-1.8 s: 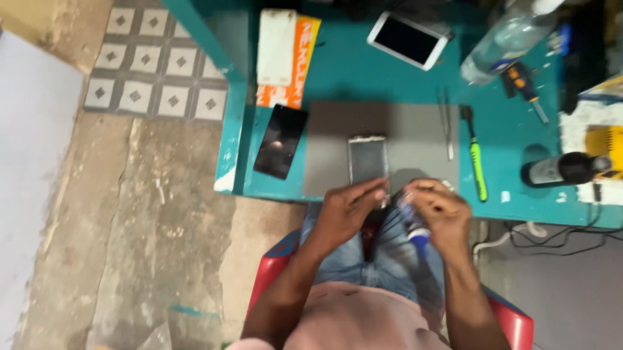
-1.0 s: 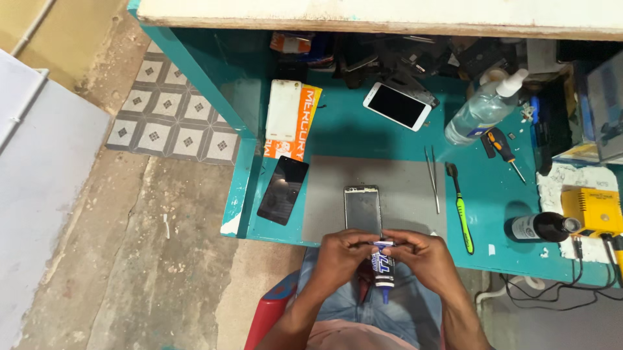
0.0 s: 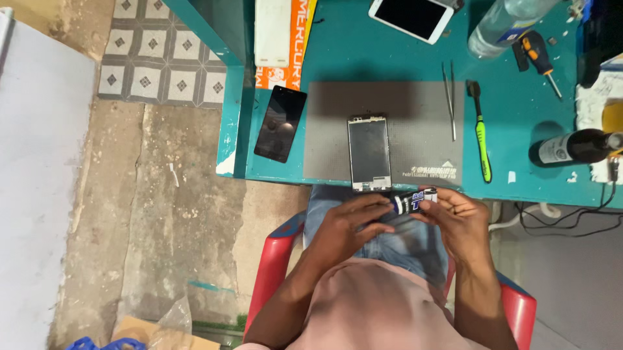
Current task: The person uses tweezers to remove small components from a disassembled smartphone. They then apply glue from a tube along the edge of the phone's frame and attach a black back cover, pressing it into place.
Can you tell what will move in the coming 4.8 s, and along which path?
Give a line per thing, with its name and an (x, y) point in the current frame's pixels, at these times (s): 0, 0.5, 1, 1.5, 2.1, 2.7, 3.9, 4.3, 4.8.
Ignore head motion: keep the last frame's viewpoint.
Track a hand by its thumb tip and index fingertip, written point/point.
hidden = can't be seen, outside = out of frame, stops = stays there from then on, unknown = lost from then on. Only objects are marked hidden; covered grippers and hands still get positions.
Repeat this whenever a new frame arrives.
glue tube with blue nozzle: (414, 202) (389, 228) (387, 229) (388, 223) (409, 190) (412, 179) (401, 151) (405, 145) (403, 144)
small blue glue cap: hidden hidden hidden (361, 225) (324, 213) hidden (348, 199) (350, 159) hidden
left hand: (387, 231)/(389, 207) (353, 233)/(368, 221) (364, 223)/(362, 245) (361, 227)/(363, 220) (318, 190)/(326, 203) (328, 198)/(337, 189) (367, 199)/(354, 166) (373, 191)/(343, 106) (368, 172)/(352, 85)
right hand: (426, 203)/(422, 191) (398, 235)/(394, 220) (394, 234)/(392, 219) (394, 227)/(393, 212) (416, 192)/(409, 180) (419, 183)/(415, 172) (406, 155)/(407, 147) (409, 149)/(411, 141) (409, 146)/(410, 137)

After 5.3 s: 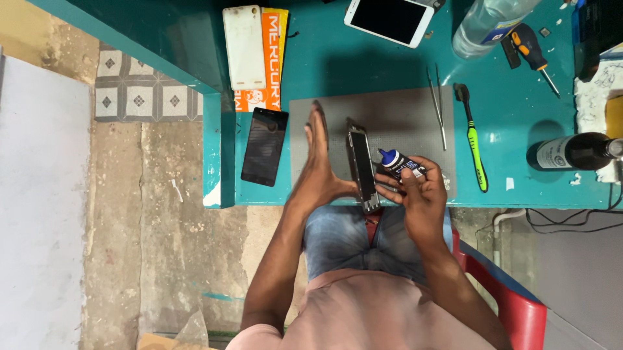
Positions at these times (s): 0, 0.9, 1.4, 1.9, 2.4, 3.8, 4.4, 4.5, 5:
glue tube with blue nozzle: (402, 166) (395, 165) (394, 135) (391, 136) (390, 135) (389, 140) (389, 144) (390, 145) (389, 150)
left hand: (370, 194)/(310, 110) (378, 223)/(349, 124) (370, 218)/(342, 121) (369, 218)/(339, 119) (368, 220)/(341, 121) (366, 219)/(339, 122) (366, 217)/(338, 121) (367, 217)/(339, 120) (366, 215)/(345, 118)
right hand: (407, 170)/(408, 157) (398, 169)/(403, 157) (396, 141)/(398, 127) (392, 139)/(395, 125) (389, 139)/(393, 125) (391, 142)/(392, 130) (392, 146)/(392, 135) (392, 148)/(393, 135) (390, 152)/(390, 140)

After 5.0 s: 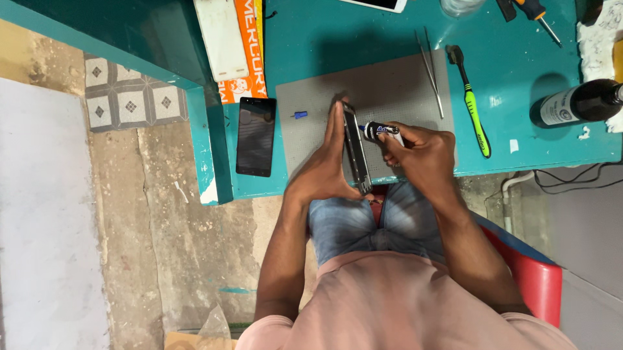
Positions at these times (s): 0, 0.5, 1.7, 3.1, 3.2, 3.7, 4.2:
glue tube with blue nozzle: (382, 132) (382, 139) (393, 183) (388, 155) (388, 155) (386, 149) (386, 150)
right hand: (383, 134)/(381, 121) (384, 141)/(382, 128) (394, 188)/(396, 171) (390, 157)/(389, 143) (390, 156)/(389, 142) (387, 151)/(387, 138) (387, 151)/(386, 139)

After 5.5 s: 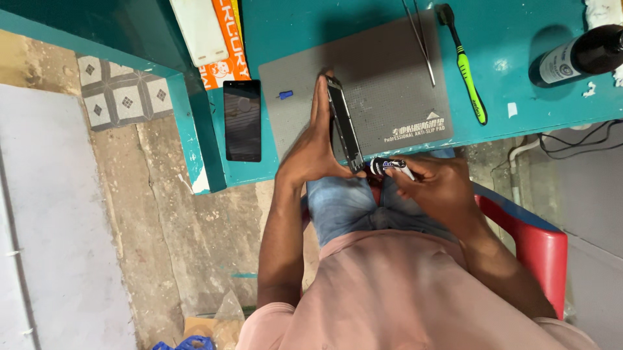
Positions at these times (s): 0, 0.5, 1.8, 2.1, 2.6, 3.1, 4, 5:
glue tube with blue nozzle: (388, 167) (389, 159) (389, 163) (389, 174) (402, 132) (369, 120) (362, 122) (371, 142)
disassembled smartphone frame: (344, 125) (344, 126) (331, 133) (334, 152) (317, 145) (328, 141) stops
left hand: (361, 181)/(316, 78) (361, 180)/(316, 77) (363, 151)/(291, 134) (358, 198)/(269, 149) (349, 169)/(281, 132) (354, 159)/(310, 123) stops
right hand: (391, 172)/(390, 158) (390, 161)/(390, 153) (399, 166)/(387, 155) (398, 175)/(386, 163) (405, 137)/(404, 125) (369, 123)/(372, 109) (364, 126)/(364, 114) (373, 145)/(375, 139)

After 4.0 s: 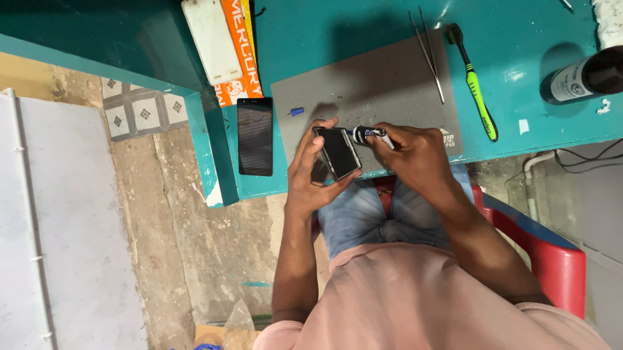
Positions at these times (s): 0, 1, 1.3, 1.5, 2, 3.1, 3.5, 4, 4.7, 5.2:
glue tube with blue nozzle: (370, 135) (379, 154) (382, 161) (382, 163) (383, 165) (372, 134) (370, 134) (369, 135) stops
right hand: (371, 139)/(371, 127) (380, 157)/(383, 152) (384, 163)/(383, 155) (384, 165)/(386, 162) (387, 166)/(388, 163) (373, 137)/(371, 129) (371, 137)/(369, 127) (370, 137)/(369, 126) (371, 140)/(371, 127) (371, 143)/(371, 130)

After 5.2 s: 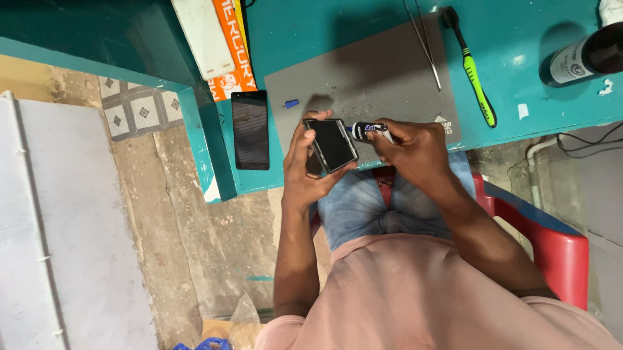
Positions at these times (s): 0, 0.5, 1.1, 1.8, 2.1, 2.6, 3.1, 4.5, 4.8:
glue tube with blue nozzle: (369, 131) (374, 140) (384, 157) (399, 177) (391, 200) (387, 213) (386, 214) (357, 114) (355, 111)
disassembled smartphone frame: (331, 145) (331, 145) (330, 144) (340, 153) (335, 168) (332, 186) (335, 181) (345, 152) (344, 151)
left hand: (361, 168)/(314, 128) (360, 168)/(313, 128) (361, 169)/(313, 128) (371, 165)/(314, 159) (367, 200)/(316, 186) (364, 167)/(303, 196) (375, 248)/(283, 152) (375, 195)/(307, 116) (374, 193)/(307, 115)
right hand: (370, 135)/(369, 122) (377, 142)/(376, 131) (388, 160)/(390, 158) (405, 180)/(391, 169) (401, 200)/(385, 187) (398, 212)/(382, 199) (399, 212)/(382, 200) (360, 116)/(362, 101) (357, 113)/(358, 100)

